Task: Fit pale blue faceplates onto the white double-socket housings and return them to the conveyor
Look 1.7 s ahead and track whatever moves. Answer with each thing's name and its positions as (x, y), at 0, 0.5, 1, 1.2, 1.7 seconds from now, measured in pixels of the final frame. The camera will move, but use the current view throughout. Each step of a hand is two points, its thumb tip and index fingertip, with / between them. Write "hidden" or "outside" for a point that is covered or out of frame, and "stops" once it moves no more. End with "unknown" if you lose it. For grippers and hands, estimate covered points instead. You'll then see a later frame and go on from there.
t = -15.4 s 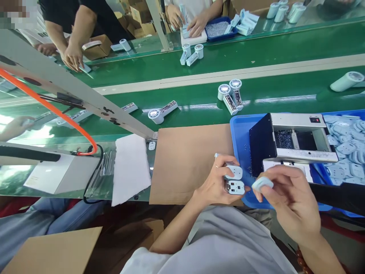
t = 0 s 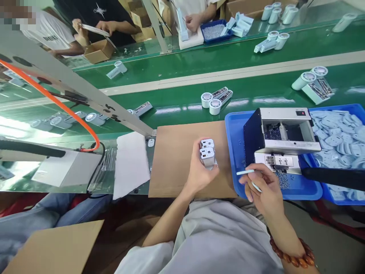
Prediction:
pair of white socket housings: (208, 153) (215, 161) (221, 164) (223, 165) (226, 168)
pale blue faceplate: (245, 172) (238, 158) (233, 156) (232, 153) (225, 159)
pale blue faceplate: (257, 186) (252, 165) (252, 157) (250, 154) (244, 161)
left hand: (218, 167)/(210, 142) (229, 168)/(218, 150) (235, 173)/(221, 149) (238, 176)/(220, 149) (239, 178)/(219, 153)
right hand: (247, 172)/(245, 172) (232, 157)/(233, 153) (227, 152)/(229, 152) (228, 147)/(234, 145) (220, 153)/(229, 157)

